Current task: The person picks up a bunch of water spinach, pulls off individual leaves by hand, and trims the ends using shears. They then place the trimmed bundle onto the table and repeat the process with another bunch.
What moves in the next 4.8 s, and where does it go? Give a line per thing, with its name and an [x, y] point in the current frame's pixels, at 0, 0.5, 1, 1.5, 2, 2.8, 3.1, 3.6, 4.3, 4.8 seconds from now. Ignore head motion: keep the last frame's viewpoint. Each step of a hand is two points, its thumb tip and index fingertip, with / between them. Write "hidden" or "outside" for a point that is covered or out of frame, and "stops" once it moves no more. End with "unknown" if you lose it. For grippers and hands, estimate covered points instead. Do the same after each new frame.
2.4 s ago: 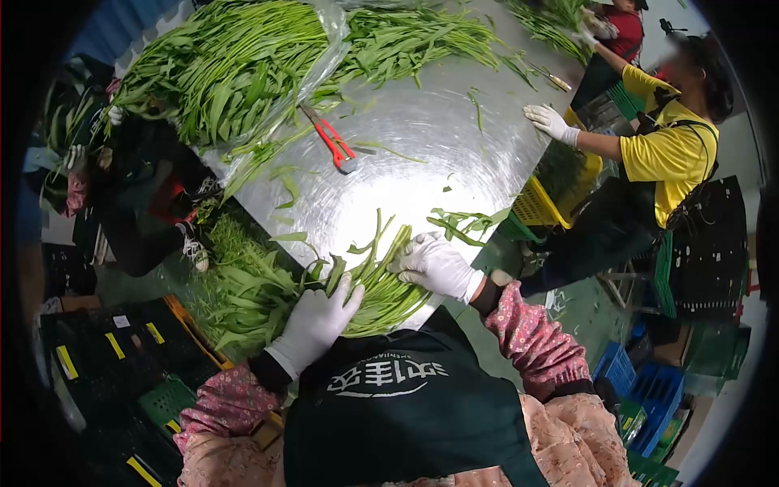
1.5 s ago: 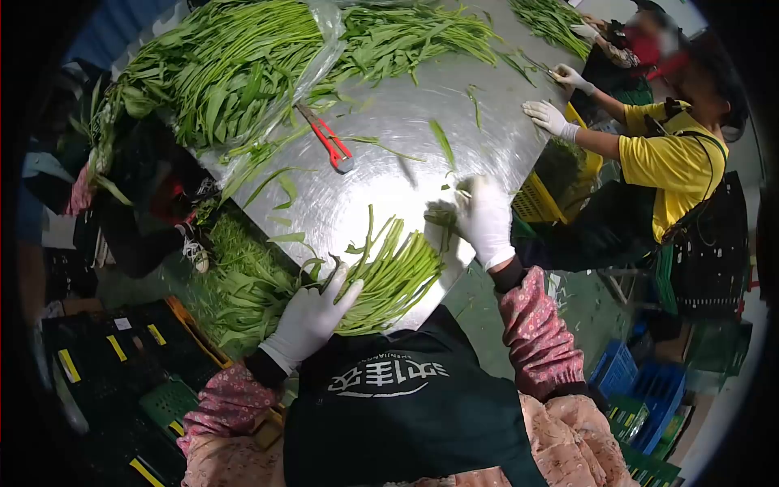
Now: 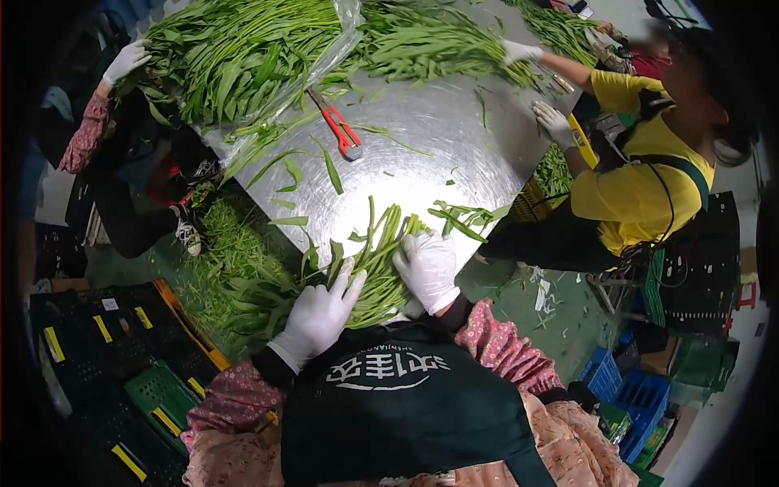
bunch of water spinach: [355, 282] [365, 280] [363, 278] [362, 279] [360, 284] [360, 284] [362, 282] [367, 280] [302, 251] [330, 254]
left hand: [336, 308]/[360, 272] [335, 316]/[354, 271] [336, 303]/[353, 271] [336, 302]/[357, 270] [335, 305]/[357, 265] [337, 299]/[358, 266] [336, 295]/[357, 269] [324, 299]/[348, 273] [299, 308]/[305, 261] [321, 309]/[331, 266]
right hand: [393, 255]/[407, 250] [498, 188]/[510, 178] [469, 205]/[476, 209] [418, 262]/[421, 252] [419, 273]/[427, 266] [416, 276]/[406, 267] [425, 253]/[427, 248] [447, 236]/[448, 225] [448, 220]/[444, 198] [387, 223]/[393, 207]

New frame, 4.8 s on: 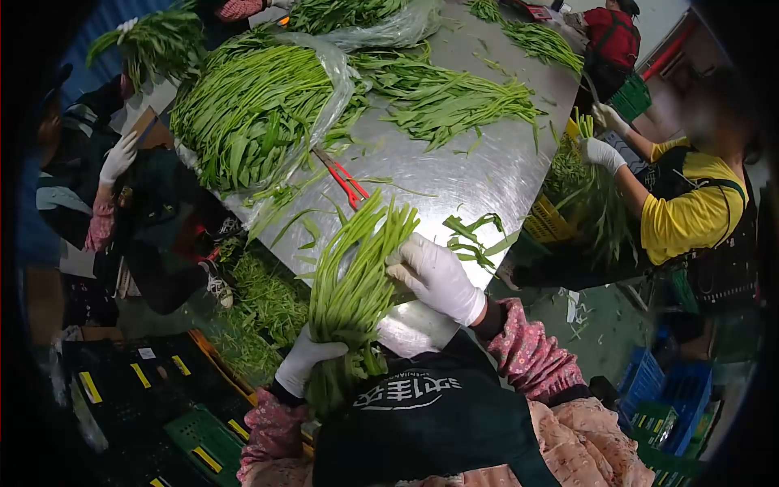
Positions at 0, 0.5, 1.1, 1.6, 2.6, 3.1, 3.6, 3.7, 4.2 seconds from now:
bunch of water spinach: [348, 304] [349, 300] [360, 302] [340, 293] [361, 288] [368, 291] [372, 295] stops
left hand: [345, 352]/[352, 313] [345, 340]/[352, 308] [350, 331]/[362, 302] [313, 318]/[340, 290] [335, 318]/[360, 300] [348, 329]/[360, 300] [358, 332]/[367, 297] stops
right hand: [395, 273]/[398, 259] [477, 217]/[479, 210] [428, 273]/[429, 267] [454, 281]/[453, 277] [424, 257]/[413, 239] [445, 236]/[440, 254] [431, 253]/[426, 263] [427, 256]/[425, 266] [427, 265]/[422, 259]

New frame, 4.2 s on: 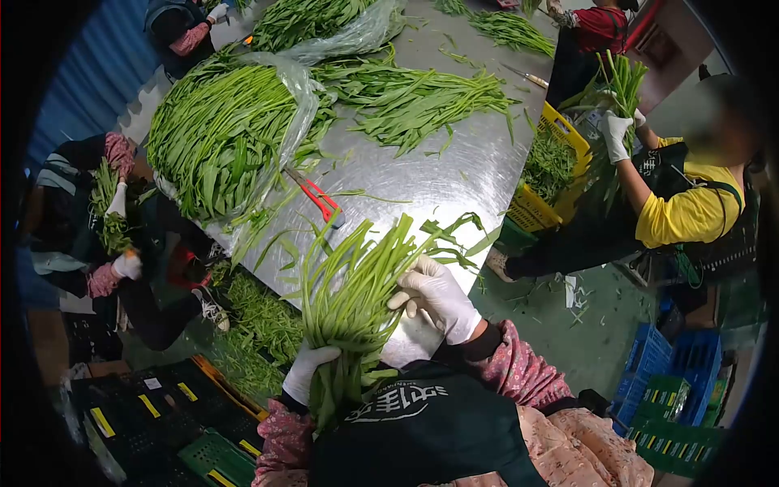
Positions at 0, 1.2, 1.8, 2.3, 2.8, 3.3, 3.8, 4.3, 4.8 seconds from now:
bunch of water spinach: [348, 317] [357, 315] [359, 331] [359, 338] [357, 339] [359, 334] [358, 328] [341, 311] [361, 322]
left hand: [338, 351]/[345, 319] [337, 338]/[347, 309] [344, 355]/[356, 323] [346, 352]/[360, 329] [344, 350]/[358, 328] [334, 353]/[348, 325] [344, 350]/[358, 318] [309, 333]/[335, 313] [329, 350]/[353, 314]
right hand: [400, 277]/[395, 272] [415, 300]/[412, 284] [413, 322]/[397, 315] [414, 333]/[391, 327] [408, 321]/[404, 318] [512, 225]/[506, 227] [409, 309]/[416, 311] [502, 287]/[504, 268] [436, 263]/[446, 250]

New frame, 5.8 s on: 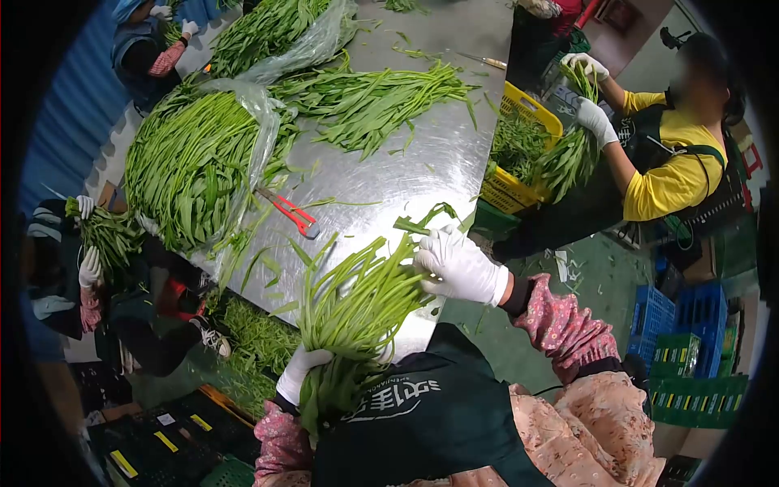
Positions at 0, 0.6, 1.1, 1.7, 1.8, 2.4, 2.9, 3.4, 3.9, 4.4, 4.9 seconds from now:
bunch of water spinach: [351, 326] [331, 324] [340, 327] [324, 330] [319, 327] [320, 317] [367, 386] [362, 370] [509, 175] [287, 357] [308, 228]
left hand: [330, 355]/[344, 320] [308, 351]/[330, 321] [317, 358]/[338, 322] [297, 354]/[325, 323] [288, 352]/[320, 322] [289, 347]/[319, 312] [345, 419]/[374, 380] [360, 376]/[386, 296] [427, 329]/[425, 298] [284, 432]/[282, 407] [357, 347]/[342, 311]
right hand: [425, 281]/[428, 268] [486, 236]/[492, 234] [400, 285]/[393, 272] [481, 241]/[473, 231] [495, 258]/[486, 250] [416, 281]/[414, 293] [359, 332]/[330, 328] [451, 395]/[393, 376] [515, 215]/[493, 208] [266, 394]/[265, 404] [333, 316]/[323, 303]

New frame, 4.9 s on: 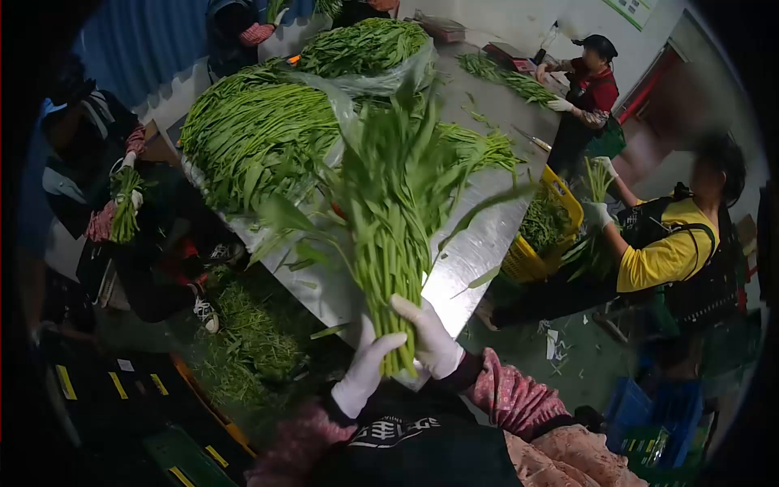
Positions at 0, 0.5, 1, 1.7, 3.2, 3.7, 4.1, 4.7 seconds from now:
bunch of water spinach: [389, 225] [431, 278] [427, 279] [432, 281] [525, 203] [416, 253] [417, 268] [420, 258]
left hand: [399, 338]/[389, 306] [425, 343]/[436, 327] [411, 343]/[429, 328] [428, 338]/[433, 326] [313, 189]/[319, 181] [418, 297]/[421, 293] [416, 318]/[428, 314] [421, 303]/[427, 293]
right hand: [391, 303]/[378, 293] [437, 335]/[430, 323] [444, 332]/[436, 325] [449, 330]/[439, 316] [514, 226]/[513, 217] [449, 283]/[436, 289] [444, 310]/[431, 307] [446, 297]/[443, 283]

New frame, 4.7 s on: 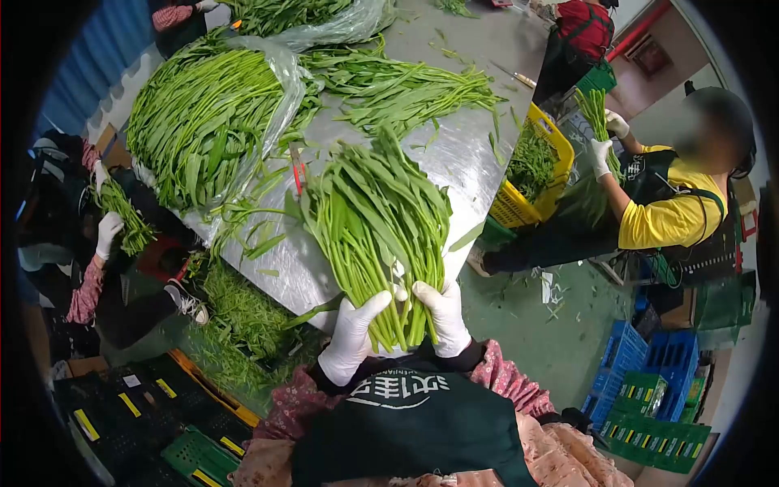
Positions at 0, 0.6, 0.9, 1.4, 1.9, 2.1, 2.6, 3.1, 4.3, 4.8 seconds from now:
bunch of water spinach: [380, 237] [358, 228] [355, 223] [359, 220] [359, 218] [359, 214] [378, 210] stops
single water spinach stalk: hidden hidden hidden hidden hidden hidden [380, 325] [467, 325] hidden hidden
left hand: [386, 295]/[392, 281] [379, 282]/[383, 271] [378, 283]/[380, 267] [374, 280]/[381, 272] [378, 280]/[386, 267] [373, 273]/[384, 269] [403, 264]/[395, 254] [400, 269]/[392, 260] [406, 285]/[364, 241] [411, 289]/[366, 243]
right hand: [416, 283]/[412, 262] [417, 265]/[446, 237] [380, 265]/[394, 250] [378, 319]/[382, 315] [397, 273]/[406, 262] [400, 275]/[404, 267] [400, 302]/[397, 294] [490, 314]/[491, 305] [413, 286]/[415, 294] [517, 295]/[517, 298]

